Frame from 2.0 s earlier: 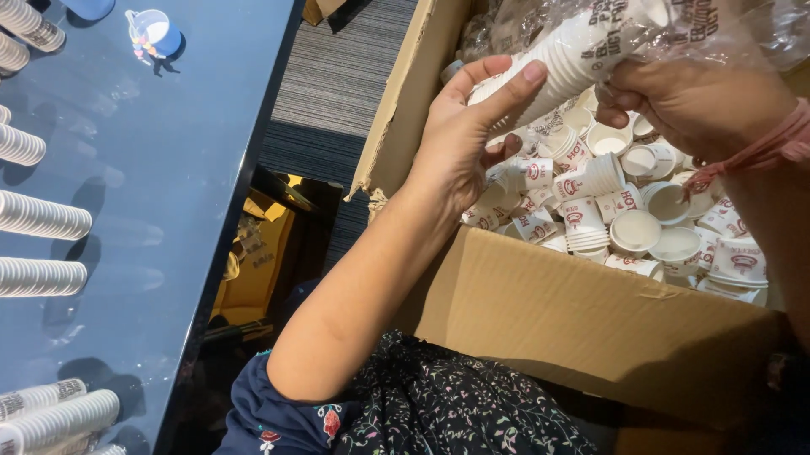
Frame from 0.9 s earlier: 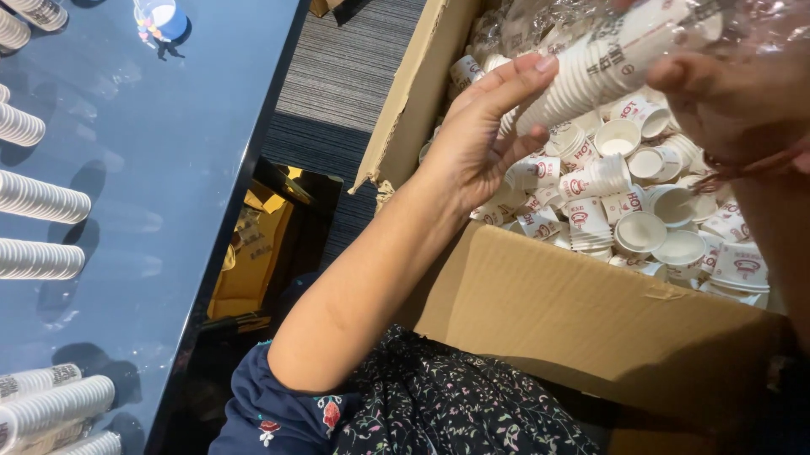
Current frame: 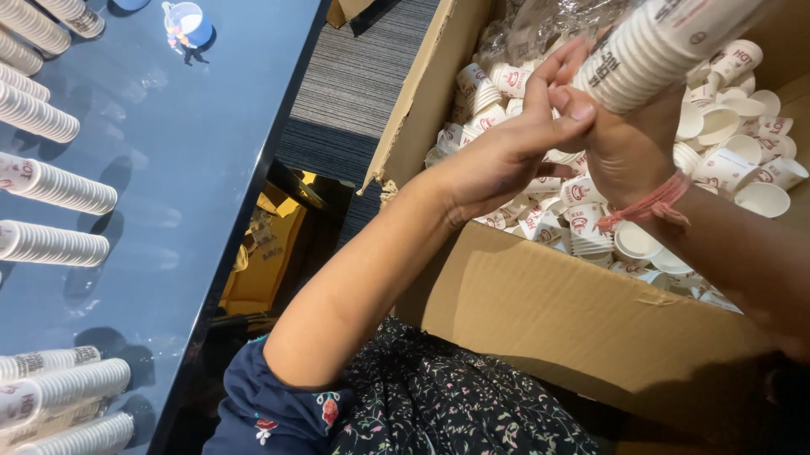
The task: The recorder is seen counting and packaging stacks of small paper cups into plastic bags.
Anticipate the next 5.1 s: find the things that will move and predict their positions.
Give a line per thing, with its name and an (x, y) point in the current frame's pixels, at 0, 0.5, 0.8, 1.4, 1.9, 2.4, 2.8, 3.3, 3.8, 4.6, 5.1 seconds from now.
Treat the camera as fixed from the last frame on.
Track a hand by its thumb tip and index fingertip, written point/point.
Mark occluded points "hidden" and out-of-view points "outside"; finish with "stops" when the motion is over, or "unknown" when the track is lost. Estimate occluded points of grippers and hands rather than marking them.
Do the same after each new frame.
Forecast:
stack of white paper cups: (658, 48) (627, 52) (622, 52) (494, 80) (529, 76) (542, 70) (534, 67) (530, 66) (514, 75) (529, 67) (518, 68)
clear printed plastic bag: (677, 32) (638, 36) (630, 41) (473, 56) (523, 61) (539, 63) (534, 67) (530, 66) (517, 77) (532, 73) (523, 73)
left hand: (582, 118)/(566, 49) (541, 97)/(520, 86) (537, 95)/(543, 67) (485, 60)/(519, 57) (551, 88)/(574, 97) (530, 91)/(550, 90) (566, 109)/(572, 124) (541, 100)/(558, 116) (559, 116)/(569, 140) (560, 109)/(576, 118) (543, 99)/(551, 99)
right hand: (562, 93)/(592, 58) (548, 84)/(578, 60) (531, 119)/(548, 94) (529, 171)/(529, 52) (556, 118)/(576, 46) (565, 108)/(594, 62) (573, 111)/(578, 70) (575, 110)/(578, 97) (568, 117)/(565, 96) (567, 119)/(575, 105) (584, 104)/(580, 98)

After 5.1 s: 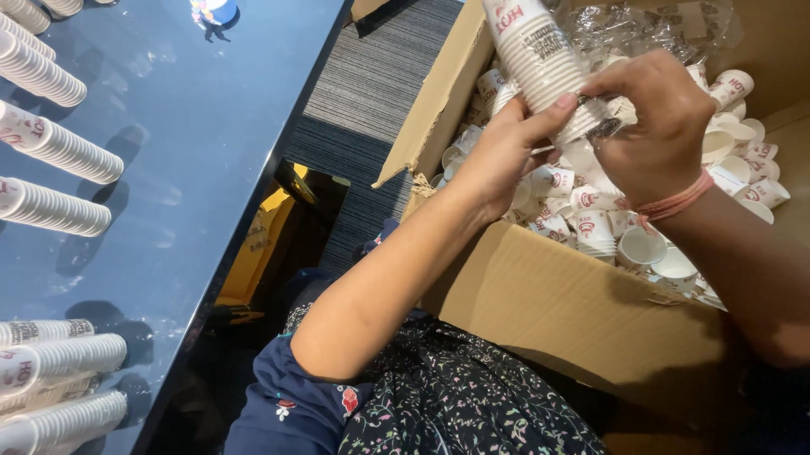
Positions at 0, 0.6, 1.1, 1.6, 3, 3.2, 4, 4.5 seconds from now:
stack of white paper cups: (544, 63) (546, 69) (499, 53) (581, 47) (92, 300) (97, 324) (38, 344) (38, 344)
clear printed plastic bag: (549, 70) (551, 74) (511, 68) (581, 53) (92, 300) (97, 324) (38, 344) (38, 344)
left hand: (566, 98)/(569, 100) (591, 119)/(594, 123) (553, 94)/(551, 90) (573, 116)/(536, 73) (156, 293)/(80, 313) (159, 317)/(82, 342) (184, 300)/(118, 300) (113, 234)/outside
right hand: (606, 106)/(604, 99) (613, 105)/(628, 117) (591, 160)/(588, 142) (593, 81)/(618, 70) (563, 181)/(557, 165) (537, 196)/(521, 161) (536, 216)/(511, 154) (525, 210)/(496, 166)

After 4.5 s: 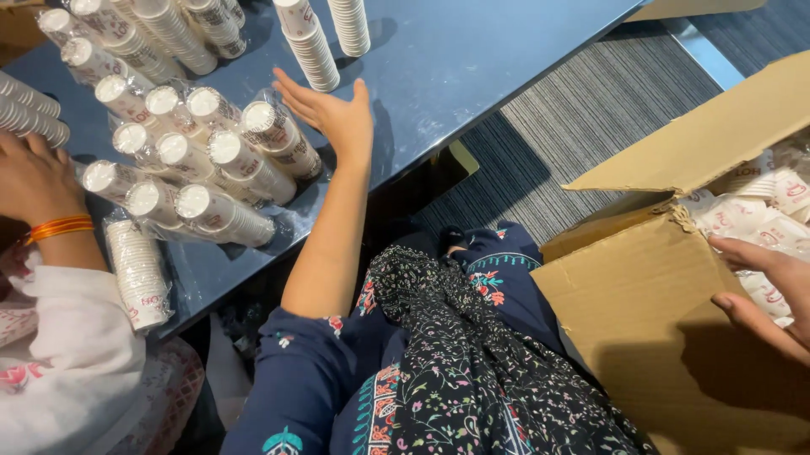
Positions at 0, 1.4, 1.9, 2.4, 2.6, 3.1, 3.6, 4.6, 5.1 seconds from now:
stack of white paper cups: (306, 42) outside outside outside outside outside outside outside outside
left hand: (358, 82)/(274, 74) outside outside outside outside outside outside outside outside

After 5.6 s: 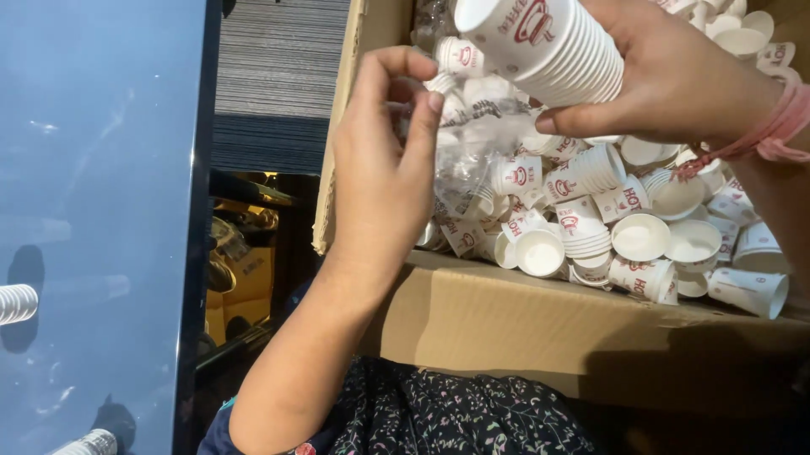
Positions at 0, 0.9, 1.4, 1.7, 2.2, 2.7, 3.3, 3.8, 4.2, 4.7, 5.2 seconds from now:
stack of white paper cups: (544, 44) (523, 92) (514, 121) (495, 93) (478, 79) (493, 35) (531, 28) (441, 62) (413, 76) (376, 73) (318, 89)
clear printed plastic bag: (478, 139) (427, 80) (432, 48) (437, 43) (446, 42) (486, 35) (531, 58) (462, 96) (445, 108) (416, 89) (358, 91)
short stack of paper cups: (585, 173) (585, 173) (585, 173) (585, 173) (585, 173) (585, 173) (585, 173) (585, 173) (585, 173) (585, 173) (535, 162)
left hand: (435, 95)/(429, 75) (409, 118)/(417, 42) (433, 112)/(439, 50) (465, 118)/(488, 64) (472, 120)/(497, 63) (493, 130)/(531, 94) (462, 164)/(461, 159) (486, 85)/(497, 72) (451, 84)/(486, 73) (436, 75)/(464, 65) (366, 72)/(386, 62)
right hand: (547, 131)/(526, 50) (536, 157)/(526, 91) (500, 158)/(516, 146) (490, 124)/(484, 116) (510, 140)/(478, 29) (536, 61)/(547, 51) (548, 51)/(578, 59) (519, 70)/(535, 98) (497, 64)/(524, 94) (514, 69)/(525, 70) (560, 160)/(557, 123)

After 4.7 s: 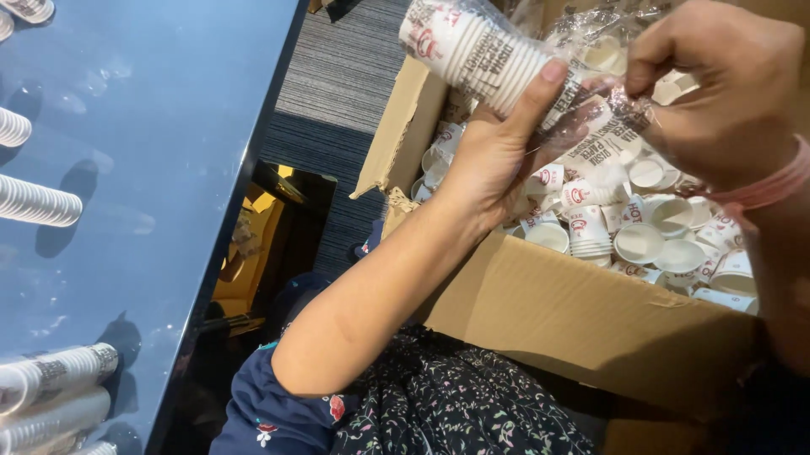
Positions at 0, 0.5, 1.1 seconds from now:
stack of white paper cups: (487, 61) (428, 64) (433, 66)
clear printed plastic bag: (532, 82) (472, 73) (474, 75)
short stack of paper cups: (590, 191) (589, 186) (600, 150)
left hand: (555, 72)/(572, 72) (489, 55)/(493, 54) (500, 61)/(504, 60)
right hand: (626, 84)/(640, 86) (618, 188)/(619, 153) (627, 130)/(627, 89)

